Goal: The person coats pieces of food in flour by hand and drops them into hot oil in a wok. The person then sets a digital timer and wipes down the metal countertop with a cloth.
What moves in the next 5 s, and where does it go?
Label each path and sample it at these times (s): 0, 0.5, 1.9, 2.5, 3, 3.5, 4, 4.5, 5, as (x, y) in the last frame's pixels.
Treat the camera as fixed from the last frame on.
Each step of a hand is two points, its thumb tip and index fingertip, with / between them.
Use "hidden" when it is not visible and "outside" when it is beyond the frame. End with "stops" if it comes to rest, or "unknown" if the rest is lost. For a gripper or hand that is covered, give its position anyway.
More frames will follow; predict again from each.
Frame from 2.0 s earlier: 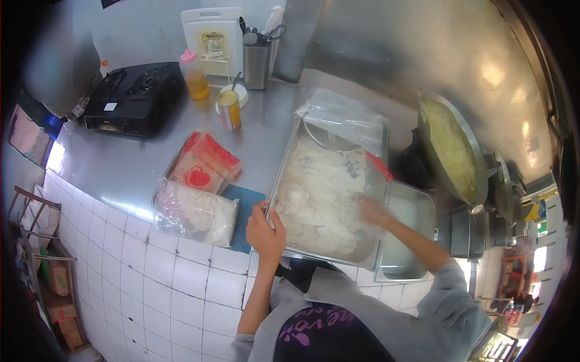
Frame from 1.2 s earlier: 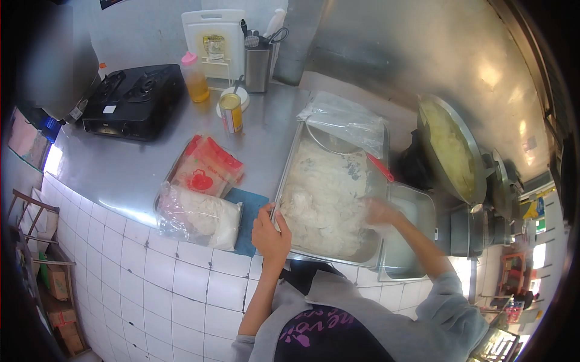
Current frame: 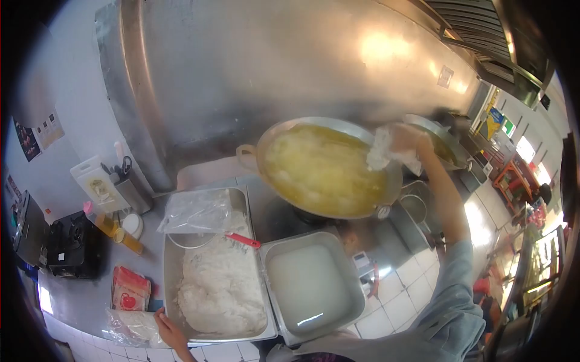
flour-coated food piece: hidden hidden (214, 318) (245, 283) (205, 282) (223, 260) (197, 302) (199, 300) (211, 287)
right hand: (388, 154)/(388, 144) (384, 133)/(381, 123) (215, 298)/(210, 308) (250, 276)/(250, 265) (216, 289)/(211, 276) (231, 268)/(231, 256) (203, 308)/(193, 289) (210, 299)/(202, 284) (220, 278)/(221, 267)

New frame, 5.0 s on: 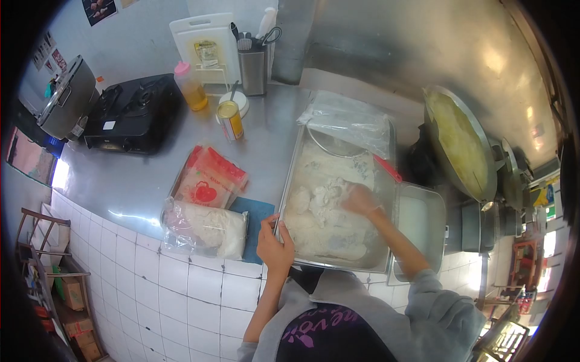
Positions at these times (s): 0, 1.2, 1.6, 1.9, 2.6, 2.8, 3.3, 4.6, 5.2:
flour-coated food piece: (324, 202) (319, 210) (344, 198) (346, 193) (440, 168) (484, 138) (470, 127) hidden hidden
left hand: (281, 221)/(276, 215) (282, 222)/(276, 216) (282, 223)/(276, 216) (282, 223)/(276, 218) (283, 222)/(278, 216) (280, 221)/(275, 216) (273, 225)/(266, 221) (280, 223)/(277, 217) (281, 222)/(278, 216)
right hand: (343, 196)/(343, 185) (334, 207)/(333, 195) (354, 199)/(350, 180) (366, 186)/(365, 175) (475, 150)/(473, 131) (510, 118)/(508, 105) (477, 115)/(477, 110) (342, 194)/(346, 190) (337, 212)/(344, 194)

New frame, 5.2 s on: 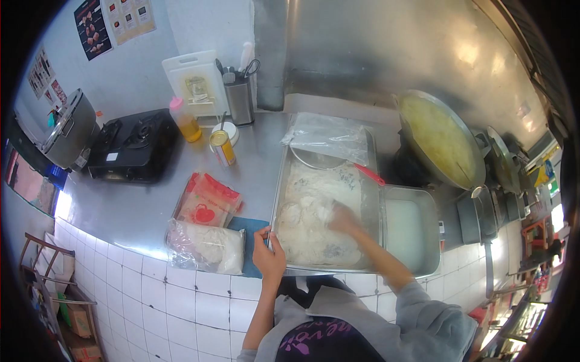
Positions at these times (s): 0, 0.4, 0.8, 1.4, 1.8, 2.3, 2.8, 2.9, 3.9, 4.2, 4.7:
flour-coated food piece: (291, 214) (295, 211) (298, 202) (295, 191) (296, 197) (328, 196) (430, 148) (446, 140) hidden hidden hidden
right hand: (328, 222)/(333, 205) (306, 212)/(310, 190) (301, 209)/(302, 186) (293, 201)/(299, 182) (299, 207)/(295, 189) (337, 196)/(332, 189) (440, 153)/(435, 140) (450, 146)/(445, 135) (390, 179)/(383, 173) (330, 206)/(332, 203) (343, 177)/(345, 178)

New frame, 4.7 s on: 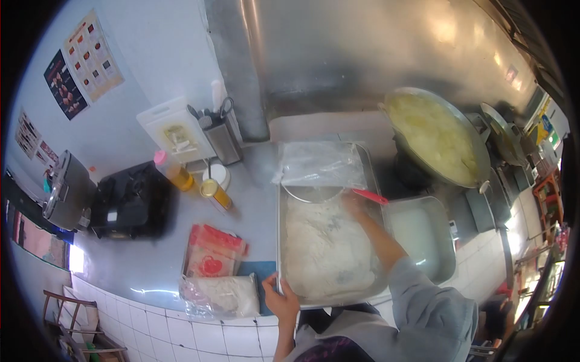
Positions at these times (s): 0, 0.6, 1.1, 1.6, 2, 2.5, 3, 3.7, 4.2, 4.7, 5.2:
white digital timer: (453, 228) (453, 228) (453, 228) (453, 228) (451, 231) (485, 237) (477, 240) (318, 306) (304, 294) (452, 280) (460, 261)
left hand: (284, 278)/(276, 275) (285, 278)/(276, 276) (283, 273)/(271, 269) (460, 234)/(462, 223) (453, 236)/(452, 224) (493, 246)/(493, 229) (486, 255)/(486, 226) (336, 306)/(314, 294) (323, 295)/(304, 281) (458, 291)/(464, 266) (465, 266)/(464, 254)
right hand: (344, 196)/(346, 195) (300, 218)/(299, 215) (320, 262)/(323, 260) (365, 273)/(358, 267) (383, 282)/(374, 278) (378, 286)/(369, 282) (356, 273)/(347, 270) (328, 249)/(326, 243) (396, 211)/(370, 208) (542, 280)/(541, 261) unknown

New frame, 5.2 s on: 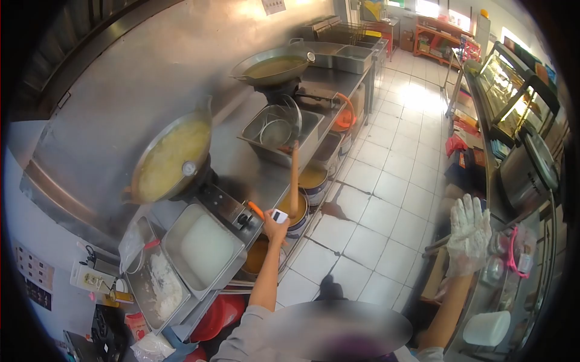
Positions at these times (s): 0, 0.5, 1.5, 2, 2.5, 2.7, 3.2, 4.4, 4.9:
white digital timer: (278, 216) (271, 196) hidden hidden hidden hidden hidden hidden hidden
white digital timer: hidden hidden (376, 50) (376, 50) (376, 50) (376, 49) (388, 38) (419, 37) (441, 49)
left hand: (287, 216)/(274, 209) (281, 198)/(262, 190) (349, 162)/(349, 170) (388, 61)/(387, 61) (381, 50)/(373, 47) (378, 50)/(372, 48) (389, 41)/(382, 41) (418, 47)/(417, 51) (440, 65)/(442, 69)
right hand: (488, 210)/(475, 194) (482, 136)/(472, 130) (458, 62)/(453, 59) (456, 52)/(453, 50) (447, 41)/(445, 42) (440, 34)/(438, 35) (421, 29)/(418, 29) (385, 17)/(379, 19) (386, 25)/(381, 29)

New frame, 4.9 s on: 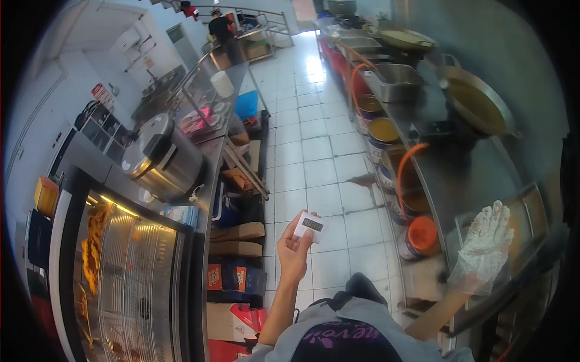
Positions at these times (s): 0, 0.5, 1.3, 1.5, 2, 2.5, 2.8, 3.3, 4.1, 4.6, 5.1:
white digital timer: (310, 226) (293, 126) (275, 64) (285, 58) (341, 68) (362, 66) (363, 66) (365, 59) stops
left hand: (311, 229)/(304, 210) (294, 140)/(286, 134) (274, 81)/(276, 79) (284, 73)/(287, 72) (343, 75)/(345, 77) (364, 74)/(363, 75) (365, 76)/(363, 79) (336, 68)/(338, 72) (338, 37)/(340, 39) (345, 39)/(348, 41) (355, 39)/(359, 40)
right hand: (509, 246)/(501, 222) (453, 97)/(443, 90) (388, 46)/(389, 45) (388, 40)/(391, 39) (399, 47)/(406, 47) (399, 40)/(409, 42) (387, 21)/(396, 22) (360, 5)/(363, 8) (383, 71)/(386, 72) (358, 46)/(359, 47) (383, 61)/(385, 62)

